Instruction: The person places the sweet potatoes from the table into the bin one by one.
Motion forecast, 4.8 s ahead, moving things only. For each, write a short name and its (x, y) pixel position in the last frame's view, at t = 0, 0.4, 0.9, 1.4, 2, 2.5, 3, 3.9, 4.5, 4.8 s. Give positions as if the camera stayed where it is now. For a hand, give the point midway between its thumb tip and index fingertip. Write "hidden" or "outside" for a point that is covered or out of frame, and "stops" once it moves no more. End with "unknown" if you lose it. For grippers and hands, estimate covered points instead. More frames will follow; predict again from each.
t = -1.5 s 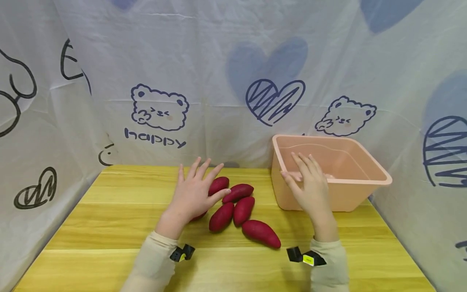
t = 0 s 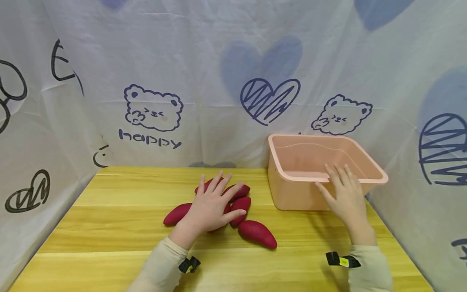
long red sweet potato: (258, 234) (258, 234) (258, 234) (258, 234) (258, 234) (263, 236) (263, 237) (263, 234) (260, 226) (258, 220)
left hand: (242, 195) (250, 203) (258, 216) (261, 227) (263, 236) (260, 236) (258, 232) (258, 227) (254, 220) (252, 216)

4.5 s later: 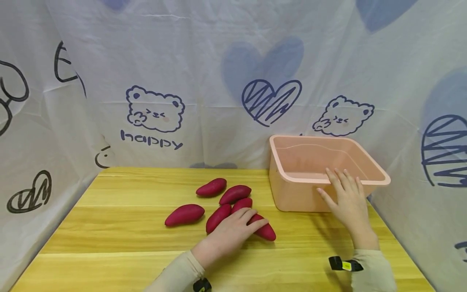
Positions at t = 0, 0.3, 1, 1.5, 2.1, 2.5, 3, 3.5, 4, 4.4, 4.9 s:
long red sweet potato: (261, 227) (259, 222) (258, 206) (261, 194) (265, 176) (276, 164) (287, 155) (290, 148) (291, 145) (295, 147) (302, 149)
left hand: (255, 221) (253, 217) (254, 202) (256, 192) (260, 176) (270, 163) (280, 154) (284, 149) (286, 146) (289, 147) (296, 148)

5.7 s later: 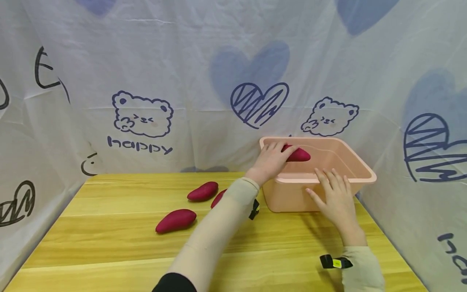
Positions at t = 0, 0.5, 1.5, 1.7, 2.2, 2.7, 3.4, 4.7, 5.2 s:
long red sweet potato: (295, 153) (286, 175) stops
left hand: (289, 153) (287, 152) (285, 153) (283, 152) (281, 152) (276, 156) (265, 172) (258, 200) (257, 208)

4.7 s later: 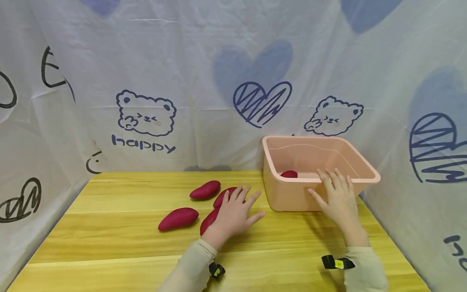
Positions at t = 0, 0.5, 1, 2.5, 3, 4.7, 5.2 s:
short red sweet potato: hidden hidden hidden (248, 209) hidden (242, 191) (242, 186)
left hand: (260, 199) (259, 207) (255, 212) (251, 212) unknown

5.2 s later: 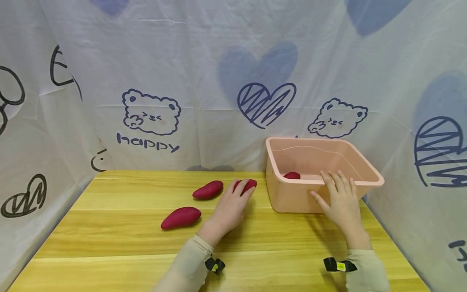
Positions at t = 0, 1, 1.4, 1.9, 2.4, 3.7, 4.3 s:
short red sweet potato: (245, 187) (249, 169) (254, 163) (262, 152) (267, 147) (281, 147) hidden
left hand: (247, 193) (251, 177) (255, 172) (262, 162) (267, 157) (281, 149) (279, 150)

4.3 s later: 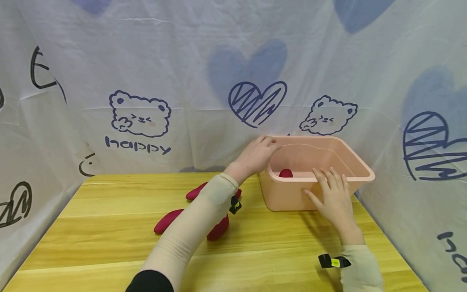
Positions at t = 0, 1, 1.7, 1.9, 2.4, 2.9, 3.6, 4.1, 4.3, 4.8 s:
left hand: (272, 149) (271, 154) (264, 159) (263, 162) (257, 171) (249, 185) (242, 201) (238, 212) (237, 214) (236, 219)

